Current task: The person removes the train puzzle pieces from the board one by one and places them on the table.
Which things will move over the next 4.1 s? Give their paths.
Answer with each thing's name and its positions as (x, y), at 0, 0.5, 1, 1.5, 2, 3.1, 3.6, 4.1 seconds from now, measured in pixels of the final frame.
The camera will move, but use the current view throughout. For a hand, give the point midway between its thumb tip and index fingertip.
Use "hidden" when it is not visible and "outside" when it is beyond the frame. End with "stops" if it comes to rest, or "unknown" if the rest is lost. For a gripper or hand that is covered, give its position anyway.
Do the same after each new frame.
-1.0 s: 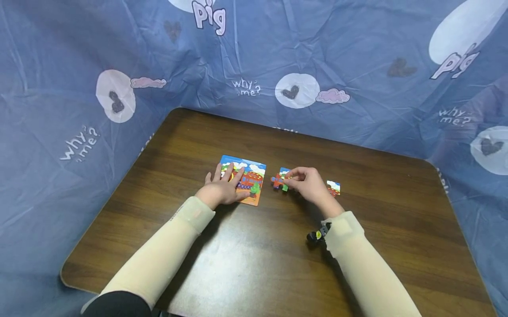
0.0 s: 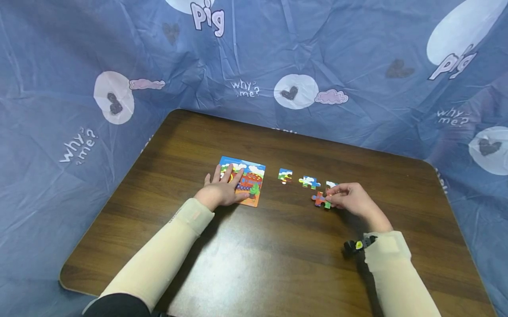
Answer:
red puzzle piece with green corner: (322, 201) (332, 204) stops
right hand: (320, 194) (329, 199) (329, 200) (328, 201) (328, 200) (308, 180) (288, 175) (272, 172)

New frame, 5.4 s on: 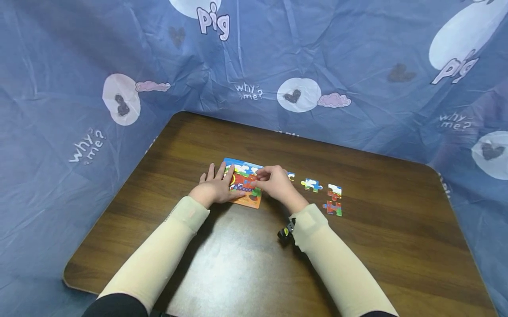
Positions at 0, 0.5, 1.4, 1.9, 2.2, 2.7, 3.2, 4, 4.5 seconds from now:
red puzzle piece with purple wheels: (242, 181) (242, 181) (242, 179) (241, 181) (240, 180) (252, 178) (272, 182) (304, 196) (309, 202)
right hand: (251, 178) (242, 184) (243, 177) (241, 176) (240, 175) (252, 174) (272, 178) (303, 190) (308, 197)

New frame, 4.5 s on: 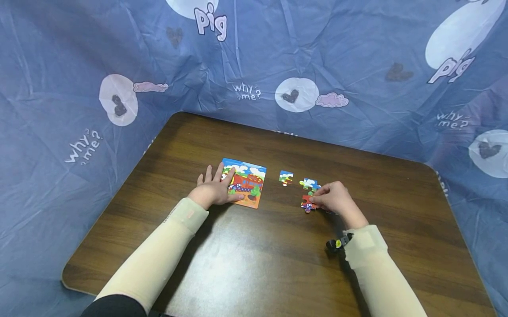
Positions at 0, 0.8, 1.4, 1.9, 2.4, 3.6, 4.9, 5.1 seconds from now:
right hand: (306, 197) (306, 199) (304, 187) (291, 175) (275, 173) (241, 177) (231, 180) (231, 179)

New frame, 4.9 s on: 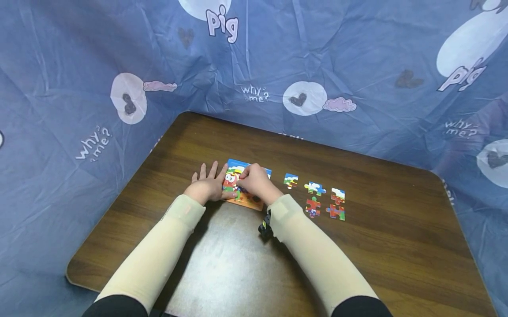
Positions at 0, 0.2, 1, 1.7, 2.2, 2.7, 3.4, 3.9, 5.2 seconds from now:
puzzle piece with train face: (233, 180) (232, 178) (231, 179) (241, 174) (268, 180) (286, 195) (286, 196) (285, 196) hidden
right hand: (236, 181) (236, 180) (235, 179) (244, 175) (269, 178) (286, 191) (287, 194) (286, 194) (268, 193)

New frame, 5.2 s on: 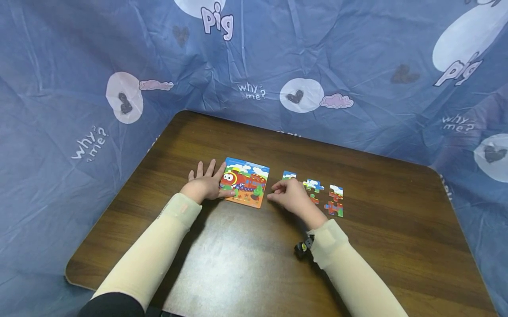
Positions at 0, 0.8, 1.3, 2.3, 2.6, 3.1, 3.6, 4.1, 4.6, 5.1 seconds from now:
orange corner puzzle piece with tree: (255, 197) (255, 197) (255, 197) (255, 197) (255, 197) (255, 194) (253, 195) (269, 194) (289, 203) (311, 216)
right hand: (266, 191) (251, 194) (251, 197) (251, 195) (251, 194) (251, 189) (252, 187) (268, 188) (288, 197) (308, 209)

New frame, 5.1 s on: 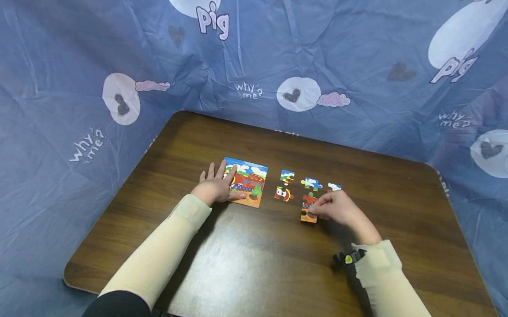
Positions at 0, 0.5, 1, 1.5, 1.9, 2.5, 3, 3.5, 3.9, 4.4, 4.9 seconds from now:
orange corner puzzle piece with tree: (309, 215) (330, 226) (335, 228) stops
right hand: (306, 207) (325, 217) (332, 222) (334, 221) (331, 212) (314, 192) (293, 185) (273, 182) (264, 182) (256, 185) (248, 189)

